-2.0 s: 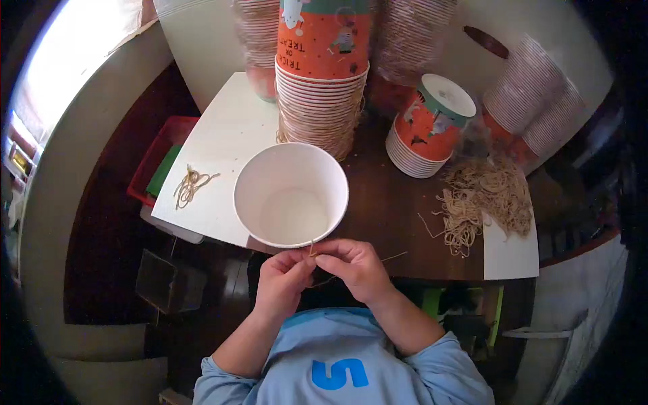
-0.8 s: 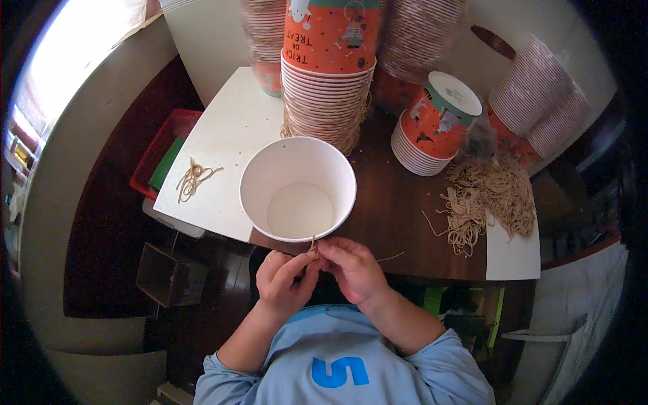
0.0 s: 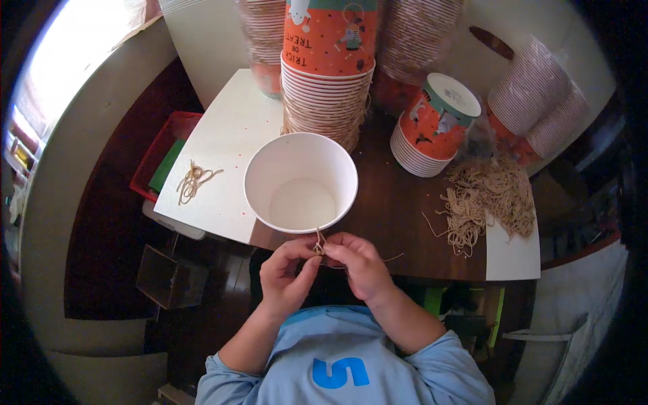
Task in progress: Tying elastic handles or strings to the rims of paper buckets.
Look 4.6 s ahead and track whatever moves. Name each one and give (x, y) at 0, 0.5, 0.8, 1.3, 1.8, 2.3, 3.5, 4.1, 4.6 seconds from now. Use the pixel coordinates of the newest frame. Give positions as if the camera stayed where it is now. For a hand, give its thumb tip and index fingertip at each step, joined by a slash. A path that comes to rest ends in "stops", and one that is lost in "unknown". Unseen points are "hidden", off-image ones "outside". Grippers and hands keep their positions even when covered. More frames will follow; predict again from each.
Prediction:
orange Halloween paper bucket: (301, 183) (301, 190) (304, 191) (305, 189) (322, 196) (371, 194) stops
tan handle string: (319, 249) (320, 245) (320, 254) (319, 278) (328, 270) (349, 258) (361, 262) (331, 278) (361, 260)
left hand: (317, 259)/(313, 255) (306, 251)/(304, 247) (309, 260)/(312, 254) (318, 304)/(320, 299) (271, 340)/(284, 301) (296, 274)/(309, 250) (318, 299)/(326, 306) (318, 280)/(329, 291) (333, 273)/(339, 254)
right hand: (330, 245)/(322, 244) (343, 236)/(350, 233) (345, 235)/(353, 228) (323, 270)/(317, 258) (371, 234)/(373, 228) (349, 309)/(346, 237) (324, 314)/(306, 273) (335, 282)/(333, 275) (359, 260)/(354, 257)

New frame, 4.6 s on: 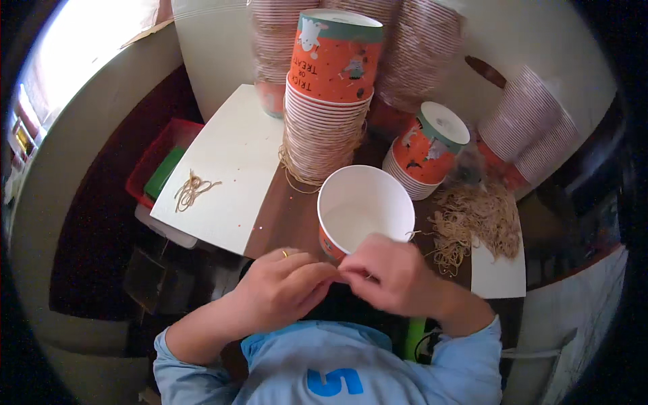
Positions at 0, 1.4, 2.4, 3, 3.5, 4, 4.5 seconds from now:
orange Halloween paper bucket: (364, 212) (362, 217) (353, 222) (349, 230) (350, 231) (350, 234) (339, 232)
tan handle string: (352, 273) (384, 254) (396, 217) (365, 227) (318, 272) (322, 272) (323, 279)
left hand: (326, 285)/(333, 267) (316, 191)/(323, 182) (306, 269)/(313, 265) (315, 284)/(313, 280) (315, 286)/(314, 279) (308, 289)/(309, 284) (313, 290)/(311, 284)
right hand: (351, 274)/(346, 270) (332, 189)/(333, 192) (351, 282)/(356, 272) (350, 271)/(352, 261) (334, 277)/(330, 270) (335, 305)/(332, 295) (338, 293)/(337, 286)

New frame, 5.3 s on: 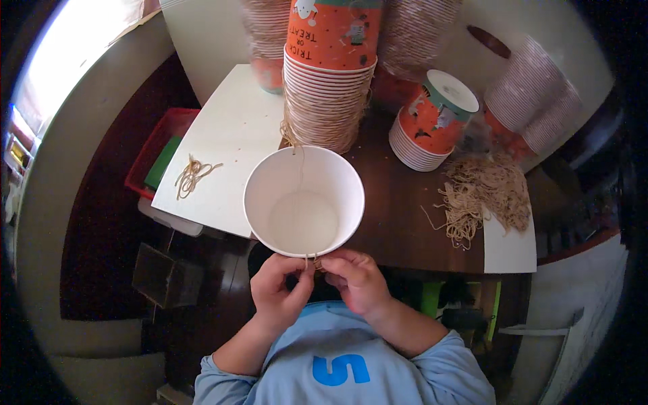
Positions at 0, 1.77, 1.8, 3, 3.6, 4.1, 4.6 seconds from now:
orange Halloween paper bucket: (304, 201) (303, 204) (303, 204) (300, 194) outside (336, 19) (330, 25)
left hand: (310, 268)/(306, 262) (312, 288)/(305, 288) (313, 290)/(306, 291) (301, 294)/(299, 294) (302, 43)/outside (332, 61)/(288, 30) (332, 198)/(324, 164)
right hand: (327, 261)/(316, 256) (315, 282)/(313, 273) (315, 280)/(314, 272) (314, 148)/(316, 135) outside (346, 40)/(365, 22) (437, 113)/(448, 101)

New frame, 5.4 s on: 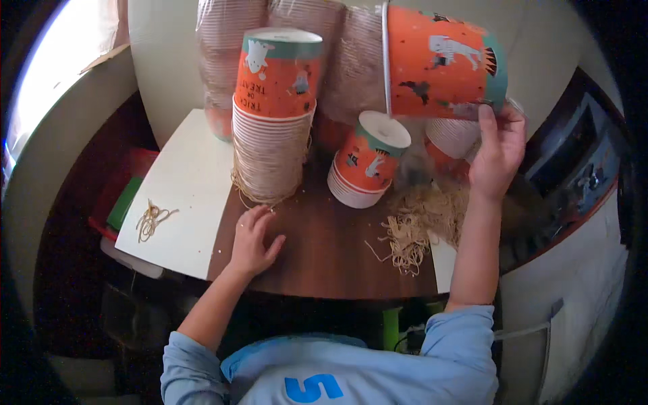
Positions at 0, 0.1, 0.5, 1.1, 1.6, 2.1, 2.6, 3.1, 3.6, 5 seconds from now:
orange Halloween paper bucket: (443, 63) (382, 109) (295, 247) (298, 242) (298, 242) (298, 242) (298, 242) (298, 242) (299, 242) (303, 261)
tan handle string: hidden hidden hidden hidden (367, 279) (363, 281) (364, 281) (347, 263) hidden (305, 199)
left hand: (279, 238)/(270, 214) (275, 234)/(261, 205) (246, 243)/(257, 216) (279, 285)/(278, 272) (307, 324)/(307, 326) (303, 321)/(307, 325) (304, 328)/(304, 323) (280, 302)/(284, 294) (253, 222)/(248, 202) (267, 227)/(280, 215)
right hand: (475, 108)/(485, 104) (452, 137)/(449, 136) (362, 236)/(366, 229) (352, 278)/(354, 273) (322, 324)/(320, 319) (322, 323)/(317, 318) (320, 323)/(316, 318) (360, 253)/(360, 250) unknown

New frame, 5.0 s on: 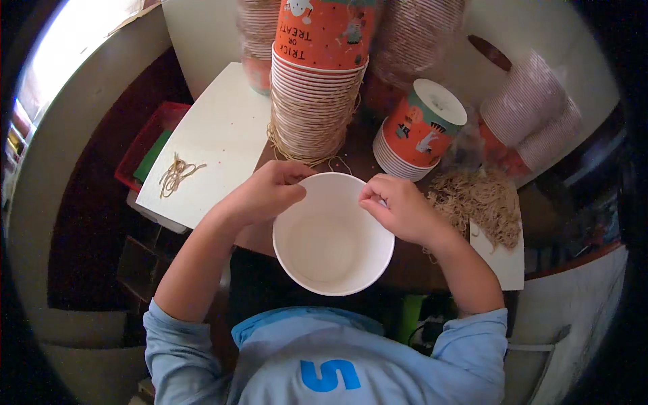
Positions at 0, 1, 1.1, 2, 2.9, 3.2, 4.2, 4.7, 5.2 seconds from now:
orange Halloween paper bucket: (333, 234) (331, 239) (334, 238) (355, 232) (352, 188) (331, 172) (332, 180) (312, 173) (287, 176)
tan handle string: (344, 165) (345, 166) (347, 165) (333, 167) (325, 191) (337, 233) (313, 237) (308, 234) (296, 237)
left hand: (298, 193)/(314, 181) (310, 194)/(306, 181) (308, 199)/(306, 180) (301, 202)/(309, 202) (296, 199)/(297, 204) (275, 227)/(279, 234) (302, 252)/(309, 231) (306, 240)/(309, 238) (298, 245)/(302, 243)
right hand: (364, 206)/(366, 200) (354, 201)/(356, 196) (355, 198)/(356, 194) (325, 200)/(328, 200) (339, 187)/(340, 176) (357, 251)/(355, 243) (310, 256)/(313, 249) (316, 234)/(319, 229) (304, 238)/(297, 233)

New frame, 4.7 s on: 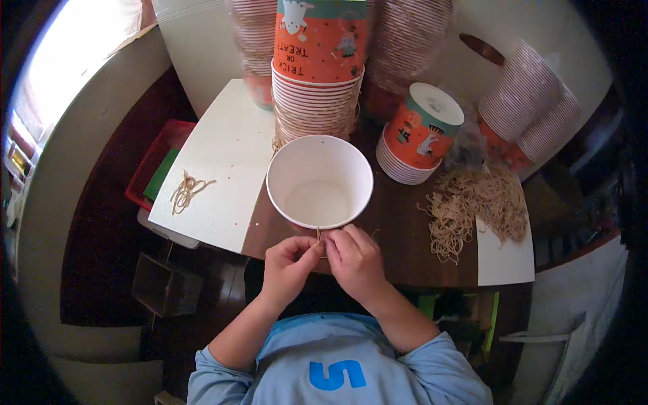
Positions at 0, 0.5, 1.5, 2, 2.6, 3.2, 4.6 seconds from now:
orange Halloween paper bucket: (320, 182) (295, 187) (293, 190) (293, 190) (290, 190) (290, 200) (354, 208)
tan handle string: (319, 241) (308, 245) (305, 244) (305, 250) (307, 254) (320, 281) (326, 272)
left hand: (318, 247)/(320, 245) (310, 252)/(314, 251) (303, 256)/(302, 247) (302, 260)/(300, 255) (291, 255)/(295, 253) (314, 323)/(321, 317) (297, 288)/(312, 283)
right hand: (326, 241)/(329, 236) (315, 246)/(308, 241) (317, 243)/(303, 241) (314, 244)/(301, 243) (319, 235)/(325, 233) (318, 246)/(314, 237) (338, 269)/(339, 265)

